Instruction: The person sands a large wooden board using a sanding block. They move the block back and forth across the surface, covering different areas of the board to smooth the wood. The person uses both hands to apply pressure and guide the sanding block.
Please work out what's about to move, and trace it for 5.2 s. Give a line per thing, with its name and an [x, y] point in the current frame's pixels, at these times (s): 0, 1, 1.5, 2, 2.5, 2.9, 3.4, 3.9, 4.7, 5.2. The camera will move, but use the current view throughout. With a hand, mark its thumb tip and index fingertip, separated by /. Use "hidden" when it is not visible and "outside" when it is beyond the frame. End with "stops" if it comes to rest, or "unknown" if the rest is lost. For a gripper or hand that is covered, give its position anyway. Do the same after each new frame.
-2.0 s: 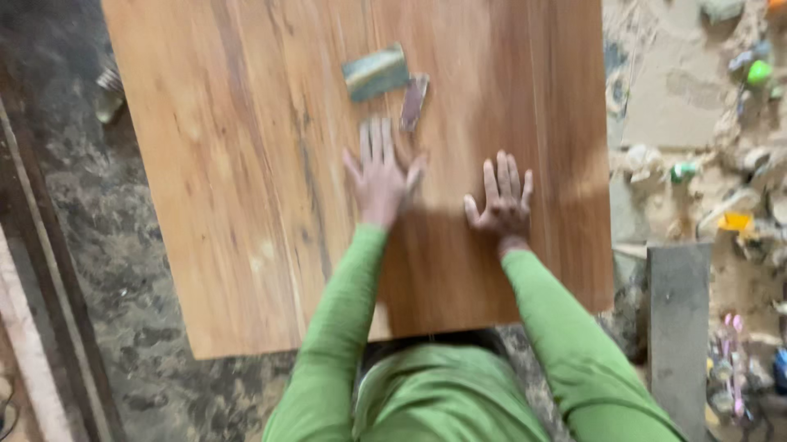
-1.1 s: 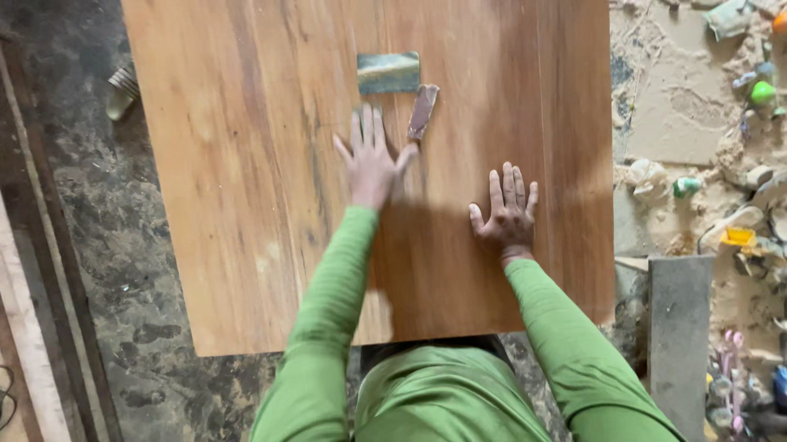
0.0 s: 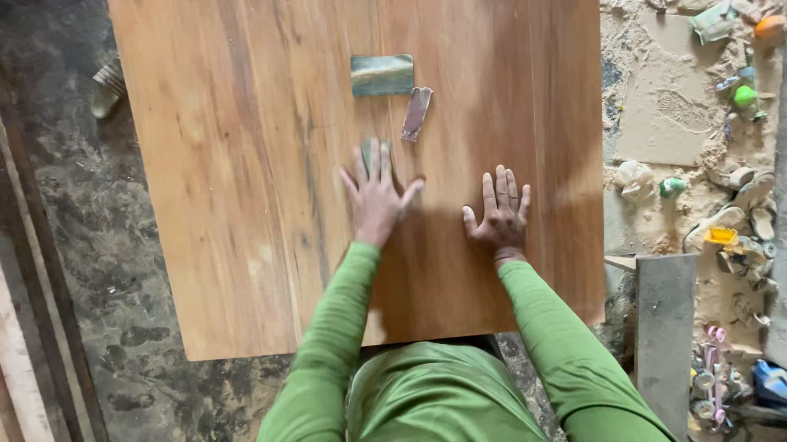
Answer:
small folded grey-green sandpaper pad: [370, 157] [372, 175] [363, 186] [344, 178] [327, 140] [310, 85] [312, 88] [317, 100] [337, 149] [348, 129]
left hand: [421, 184]/[380, 147] [292, 215]/[246, 205] [285, 218]/[239, 206] [286, 217]/[239, 205] [289, 218]/[240, 207] [282, 219]/[241, 207] [280, 219]/[240, 207] [279, 220]/[238, 210] [283, 218]/[243, 206] [285, 218]/[244, 208]
right hand: [467, 209]/[489, 176] [341, 220]/[371, 174] [333, 244]/[359, 187] [319, 242]/[344, 183] [300, 203]/[323, 142] [291, 147]/[313, 93] [291, 143]/[311, 86] [299, 155]/[319, 98] [320, 198]/[334, 143] [327, 179]/[344, 119]

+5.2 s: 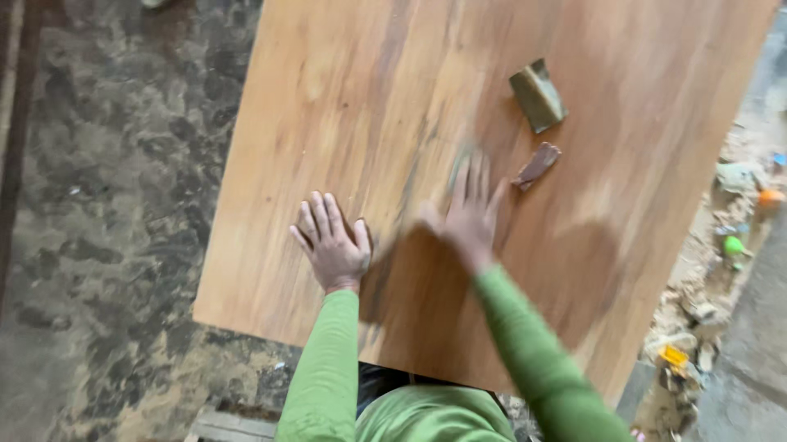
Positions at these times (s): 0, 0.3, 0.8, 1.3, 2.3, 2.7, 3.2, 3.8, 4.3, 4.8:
small folded grey-green sandpaper pad: [467, 169] [477, 163] [461, 209] [436, 252] [408, 248] [402, 208] [393, 213] [397, 203] [393, 216] [399, 190]
left hand: [360, 220]/[325, 194] [361, 220]/[327, 191] [365, 214]/[332, 184] [364, 215]/[329, 186] [353, 222]/[327, 185] [313, 196]/[280, 159] [314, 198]/[282, 162] [314, 198]/[283, 160] [317, 193]/[286, 156] [317, 190]/[284, 153]
right hand: [421, 203]/[469, 160] [436, 197]/[479, 159] [417, 245]/[462, 204] [395, 294]/[439, 254] [358, 267]/[406, 239] [341, 232]/[398, 200] [340, 244]/[391, 206] [339, 241]/[393, 200] [336, 254]/[391, 211] [338, 222]/[395, 188]

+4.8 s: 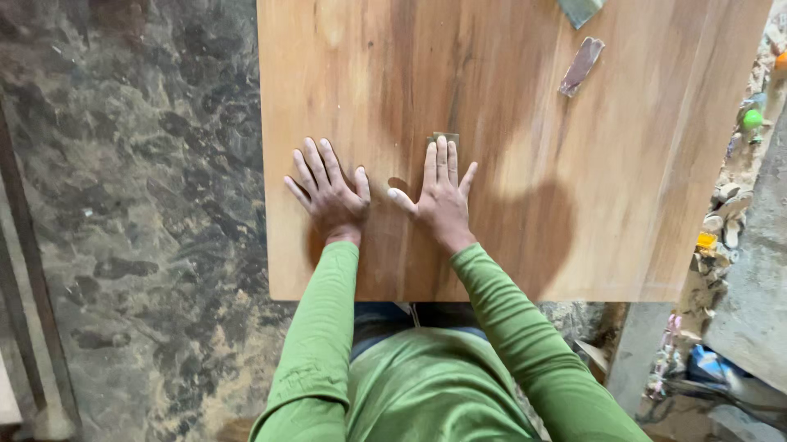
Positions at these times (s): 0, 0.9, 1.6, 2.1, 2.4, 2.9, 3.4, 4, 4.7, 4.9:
small folded grey-green sandpaper pad: [443, 150] [434, 164] [423, 149] [422, 162] [465, 28] [428, 114] [399, 182] [365, 181] [336, 226] [317, 234]
left hand: [360, 170]/[319, 142] [359, 168]/[318, 137] [358, 172]/[316, 142] [356, 172]/[315, 143] [358, 173]/[316, 144] [359, 172]/[318, 141] [354, 218]/[325, 183] [333, 254]/[311, 226] [350, 266]/[337, 233] [351, 258]/[326, 227]
right hand: [390, 197]/[436, 149] [377, 203]/[428, 154] [372, 178]/[416, 135] [373, 201]/[414, 156] [406, 75]/[454, 29] [377, 151]/[422, 103] [365, 223]/[390, 175] [345, 222]/[352, 174] [345, 267]/[340, 222] [368, 285]/[391, 244]

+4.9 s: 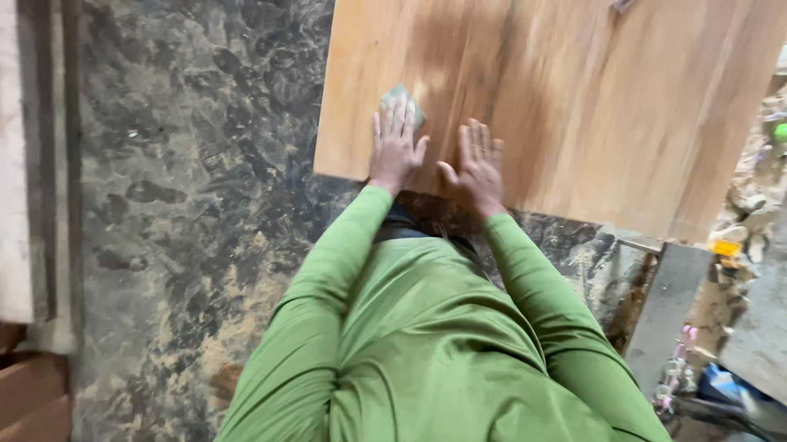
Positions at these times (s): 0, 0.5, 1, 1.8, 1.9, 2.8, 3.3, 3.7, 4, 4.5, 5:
small folded grey-green sandpaper pad: [400, 109] [361, 185] [352, 169] [353, 80] [353, 78] [341, 93] [346, 77] [342, 80] [342, 76] [347, 58] [348, 75]
left hand: [426, 139]/[409, 102] [381, 210]/[368, 183] [370, 200]/[362, 174] [388, 124]/[359, 77] [390, 122]/[359, 76] [377, 126]/[347, 83] [384, 119]/[349, 80] [385, 117]/[348, 81] [383, 113]/[346, 78] [384, 101]/[353, 60] [381, 115]/[354, 73]
right hand: [440, 165]/[466, 126] [450, 211]/[482, 183] [473, 156]/[522, 145] [488, 159]/[530, 146] [490, 157]/[531, 144] [498, 156]/[537, 140] [501, 158]/[538, 143] [499, 158]/[537, 142] [500, 158]/[536, 142] [499, 153]/[539, 142] [494, 154]/[532, 141]

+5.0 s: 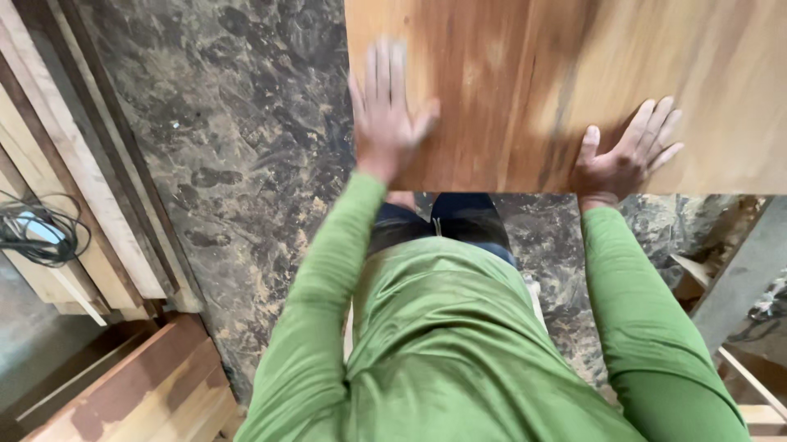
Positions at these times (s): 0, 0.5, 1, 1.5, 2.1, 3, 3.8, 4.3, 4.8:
small folded grey-green sandpaper pad: [386, 56] [366, 74] [411, 66] [460, 57] [534, 39] [526, 82] outside outside outside
left hand: [435, 102]/[393, 51] [411, 111]/[370, 67] [483, 65]/[441, 5] [498, 119]/[465, 54] [556, 132]/[545, 70] outside outside outside outside
right hand: [593, 126]/[654, 101] [590, 131]/[651, 104] [596, 132]/[658, 107] [596, 138]/[657, 109] [599, 132]/[662, 107] [456, 121]/[518, 64] outside outside outside

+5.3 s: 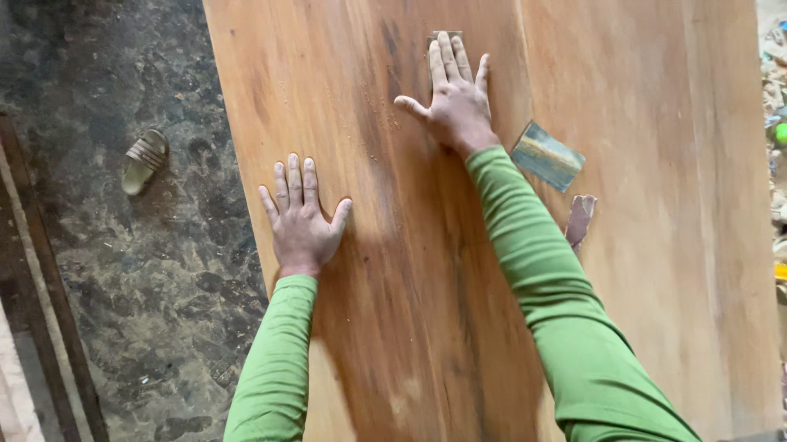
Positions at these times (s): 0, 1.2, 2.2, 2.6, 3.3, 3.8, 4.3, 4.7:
small folded grey-green sandpaper pad: [446, 49] [447, 72] [421, 82] [414, 44] [390, 64] [389, 104] [387, 172] [398, 237]
left hand: [346, 201]/[304, 159] [344, 188]/[298, 149] [343, 184]/[294, 144] [343, 185]/[296, 146] [344, 182]/[300, 143] [342, 184]/[300, 145] [335, 186]/[298, 146] [332, 188]/[297, 149]
right hand: [396, 101]/[439, 40] [396, 126]/[439, 61] [372, 131]/[414, 63] [363, 102]/[408, 29] [351, 118]/[386, 56] [349, 150]/[382, 91] [352, 223]/[382, 164] [359, 292]/[392, 233]

